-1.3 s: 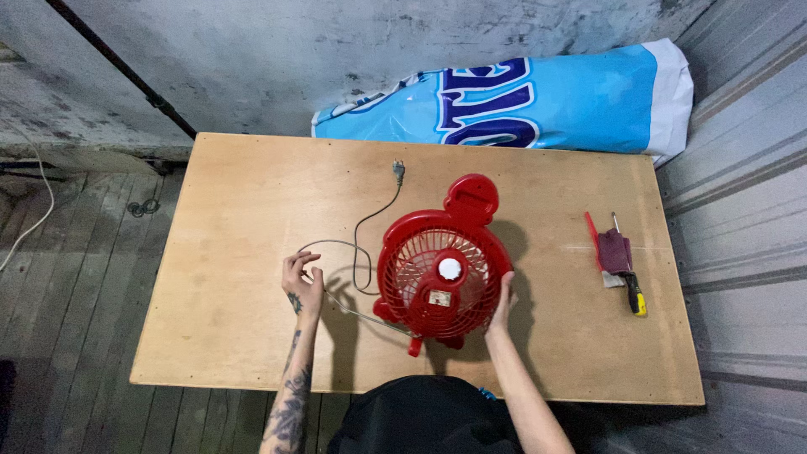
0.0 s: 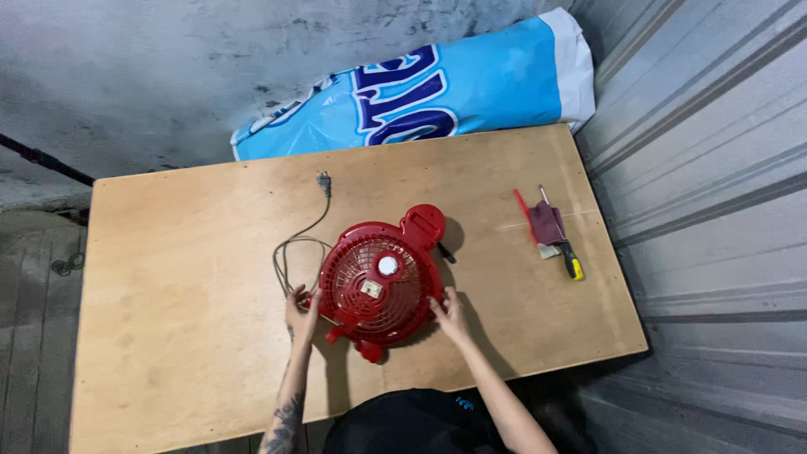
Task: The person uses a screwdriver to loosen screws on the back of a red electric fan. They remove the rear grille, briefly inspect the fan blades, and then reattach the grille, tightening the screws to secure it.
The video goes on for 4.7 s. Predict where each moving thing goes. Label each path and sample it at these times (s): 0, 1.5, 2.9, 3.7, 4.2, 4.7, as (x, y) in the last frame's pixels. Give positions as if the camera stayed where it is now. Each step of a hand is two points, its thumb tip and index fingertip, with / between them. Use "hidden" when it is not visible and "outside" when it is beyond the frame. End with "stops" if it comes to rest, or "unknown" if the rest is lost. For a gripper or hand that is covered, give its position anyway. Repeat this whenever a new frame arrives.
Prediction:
red electric fan: (380, 282) (389, 259) (357, 269) stops
large yellow and black screwdriver: (567, 255) (600, 240) (462, 305) (422, 314) (409, 330) (412, 330)
left hand: (320, 289)/(301, 282) (425, 285)/(384, 244) (385, 316)/(397, 260) (392, 311)/(392, 249) (394, 310)/(400, 262) (415, 311)/(428, 298)
right hand: (428, 297)/(442, 282) (598, 256)/(616, 253) (485, 310)/(492, 303) (433, 319)/(444, 300) (415, 339)/(416, 313) (426, 337)/(404, 312)

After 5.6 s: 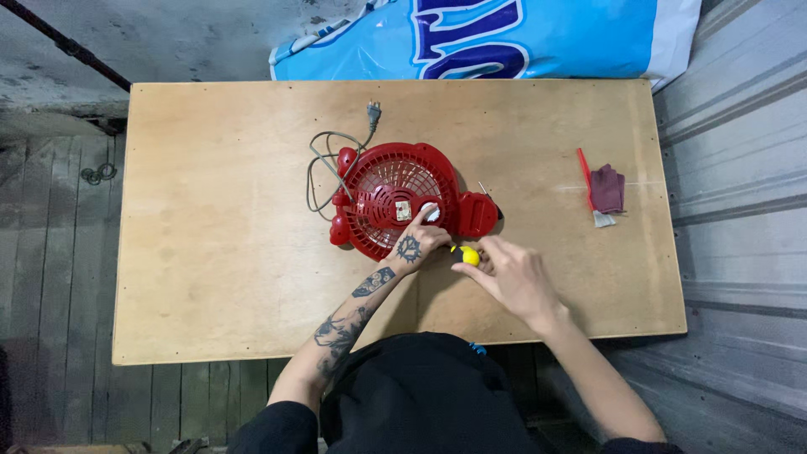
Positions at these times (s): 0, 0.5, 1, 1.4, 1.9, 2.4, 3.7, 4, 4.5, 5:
left hand: (440, 240)/(448, 243) (439, 240)/(449, 239) (458, 254)/(469, 236) (461, 254)/(451, 246) (468, 256)/(467, 239) (476, 255)/(473, 229) (468, 255)/(464, 233) (467, 258)/(465, 238) stops
right hand: (458, 269)/(474, 250) (461, 289)/(454, 248) (483, 268)/(464, 244) (463, 257)/(494, 248) (471, 257)/(464, 234) (477, 257)/(479, 231) (470, 253)/(485, 240) (480, 274)/(467, 244) (485, 265)/(471, 239) (478, 269)/(463, 247)

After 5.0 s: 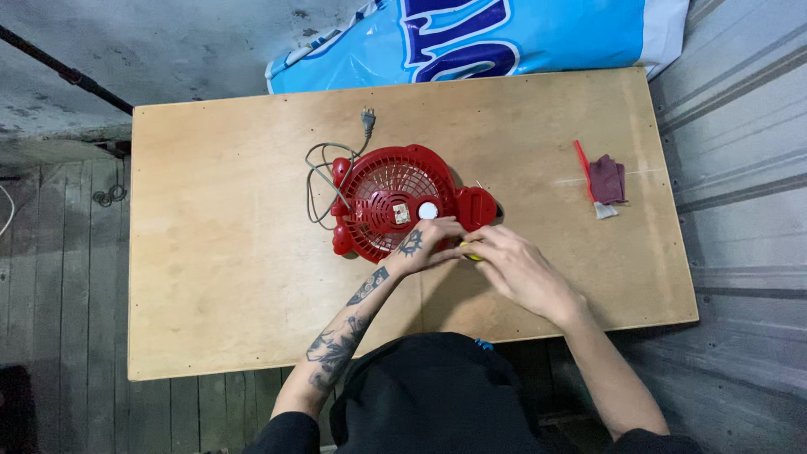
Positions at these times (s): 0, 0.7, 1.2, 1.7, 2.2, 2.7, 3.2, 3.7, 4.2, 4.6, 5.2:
large yellow and black screwdriver: (468, 250) (474, 244) (472, 244) (478, 244) (476, 236) (475, 234) (477, 237) (476, 234) (499, 235) (515, 241) (498, 237)
left hand: (466, 257)/(468, 239) (465, 253)/(462, 232) (469, 254)/(461, 232) (471, 250)/(457, 235) (445, 245)/(460, 200) (435, 240)/(444, 197) stops
right hand: (475, 267)/(459, 246) (470, 260)/(490, 227) (461, 261)/(481, 223) (469, 277)/(461, 247) (464, 268)/(459, 231) (467, 253)/(485, 203) (481, 241)/(488, 202) (488, 259)/(465, 216) (501, 237)/(522, 221) (524, 242)/(539, 234) (503, 239)/(519, 231)

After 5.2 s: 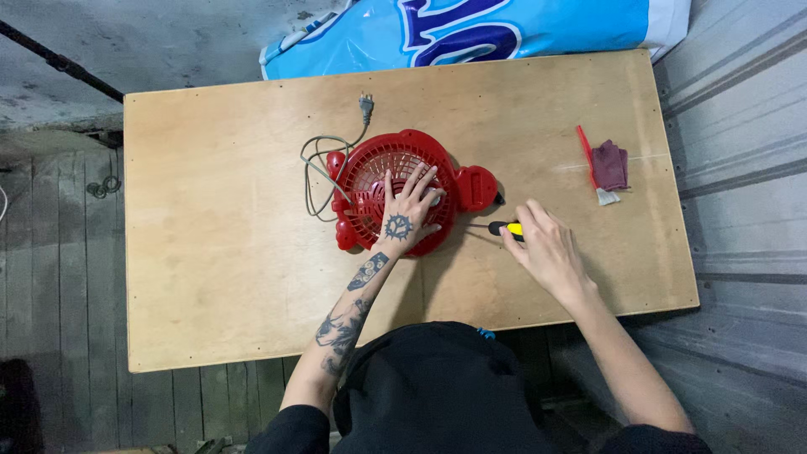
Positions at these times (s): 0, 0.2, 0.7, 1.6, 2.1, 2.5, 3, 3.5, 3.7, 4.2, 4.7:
large yellow and black screwdriver: (499, 228) (498, 222) (469, 216) (452, 212) (459, 222) (476, 211) (479, 212) (487, 204) (484, 207) (470, 218) (504, 179)
left hand: (436, 228)/(440, 192) (436, 227)/(440, 192) (435, 227)/(438, 193) (434, 230)/(439, 193) (451, 224)/(457, 219) (453, 223)/(458, 219) (452, 223)/(454, 219) (458, 223)/(459, 217) (457, 226)/(458, 219) (454, 228)/(459, 189) (431, 237)/(415, 180)
right hand: (505, 231)/(521, 222) (501, 230)/(519, 222) (479, 232)/(486, 220) (477, 242)/(453, 220) (454, 240)/(455, 197) (478, 229)/(476, 213) (479, 234)/(503, 213) (500, 233)/(472, 217) (473, 239)/(483, 202) (470, 250)/(465, 219) (506, 231)/(518, 206)

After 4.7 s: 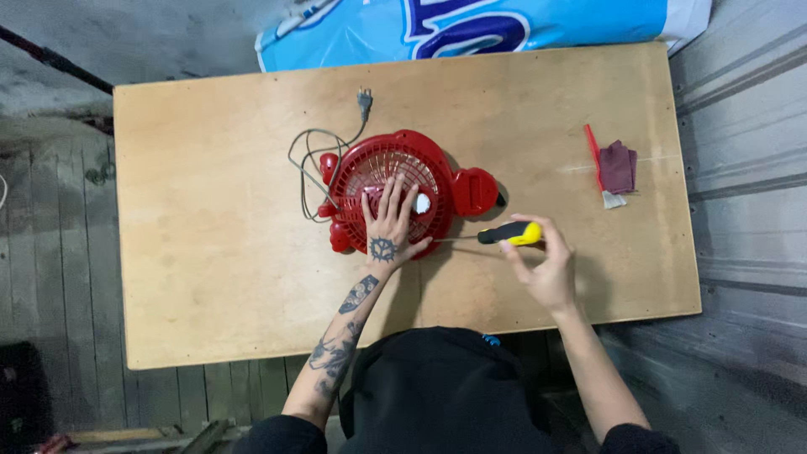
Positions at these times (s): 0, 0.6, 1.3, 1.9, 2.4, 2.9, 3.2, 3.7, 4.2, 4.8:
large yellow and black screwdriver: (494, 235) (551, 210) (555, 228) (528, 231) stops
small black screwdriver: (501, 198) (501, 198) (501, 198) (501, 198) (527, 186) (477, 217) (467, 220) (453, 227) hidden hidden
right hand: (505, 243)/(518, 218) (575, 235)/(592, 222) (577, 213)/(588, 213) (537, 211)/(556, 193) (528, 194)/(537, 192) (477, 217)/(482, 212) (462, 222)/(467, 216) (451, 230)/(451, 220) (457, 238)/(445, 228) (451, 231)/(457, 222)

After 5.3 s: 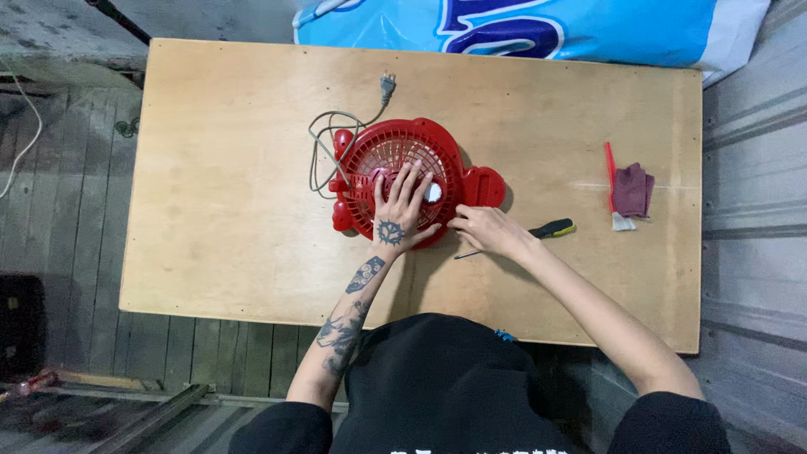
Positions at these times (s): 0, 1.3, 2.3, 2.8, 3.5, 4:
large yellow and black screwdriver: (540, 232) (540, 232) (537, 243) (486, 232) (469, 217) (462, 226)
right hand: (462, 236)/(453, 225) (552, 196)/(563, 195) (559, 237)/(574, 232) (538, 217)/(516, 226) (503, 209)/(490, 219) (494, 219)/(482, 227)

